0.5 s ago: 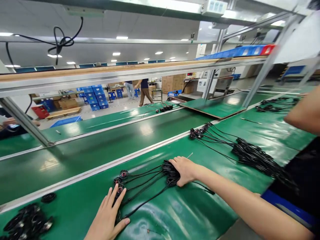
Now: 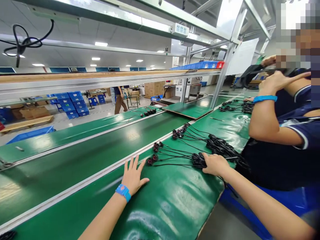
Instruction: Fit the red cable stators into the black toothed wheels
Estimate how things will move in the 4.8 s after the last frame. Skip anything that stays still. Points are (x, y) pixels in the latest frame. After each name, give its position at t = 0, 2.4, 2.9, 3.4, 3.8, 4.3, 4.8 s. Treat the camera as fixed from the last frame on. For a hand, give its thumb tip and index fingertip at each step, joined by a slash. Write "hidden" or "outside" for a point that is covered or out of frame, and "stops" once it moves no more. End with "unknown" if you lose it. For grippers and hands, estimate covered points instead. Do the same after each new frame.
bundle of black cables with wheels: (181, 157) (189, 151) stops
coiled black cable with red stator: hidden (181, 194) (181, 194) (150, 196) (146, 199) stops
screwdriver with translucent purple handle: hidden (142, 193) (136, 206) (125, 226) (129, 226) (128, 222) (130, 219)
right hand: (201, 164)/(203, 157) (128, 215)/(128, 210) unknown

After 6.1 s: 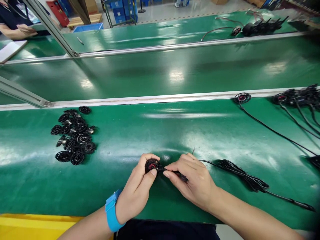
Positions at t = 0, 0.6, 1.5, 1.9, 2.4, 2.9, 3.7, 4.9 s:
black toothed wheel: (152, 167) (154, 169) (155, 169) (156, 171) (152, 169) (151, 173) (153, 168) (157, 173)
coiled black cable with red stator: (242, 175) (241, 173) (245, 174) (249, 174) (251, 173) (253, 171) (246, 165) (244, 160)
screwdriver with translucent purple handle: (186, 173) (184, 175) (183, 175) (185, 174) (182, 171) (182, 169) (213, 150) (200, 184)
left hand: (153, 168)/(157, 161) (155, 170)/(159, 162) (156, 171)/(160, 161) (159, 172)/(162, 164) (157, 170)/(158, 165) (156, 174)/(159, 171) (158, 175)/(159, 161) (165, 176)/(164, 164)
right hand: (165, 171)/(167, 172) (167, 172)/(167, 175) (166, 171)/(169, 180) (168, 172)/(172, 182) (164, 171)/(164, 177) (163, 175)/(166, 181) (197, 146)/(186, 149) (174, 180)/(172, 179)

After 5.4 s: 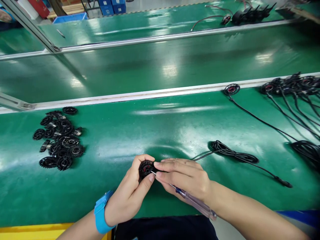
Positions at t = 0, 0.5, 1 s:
screwdriver with translucent purple handle: (184, 194) (179, 201) (185, 182)

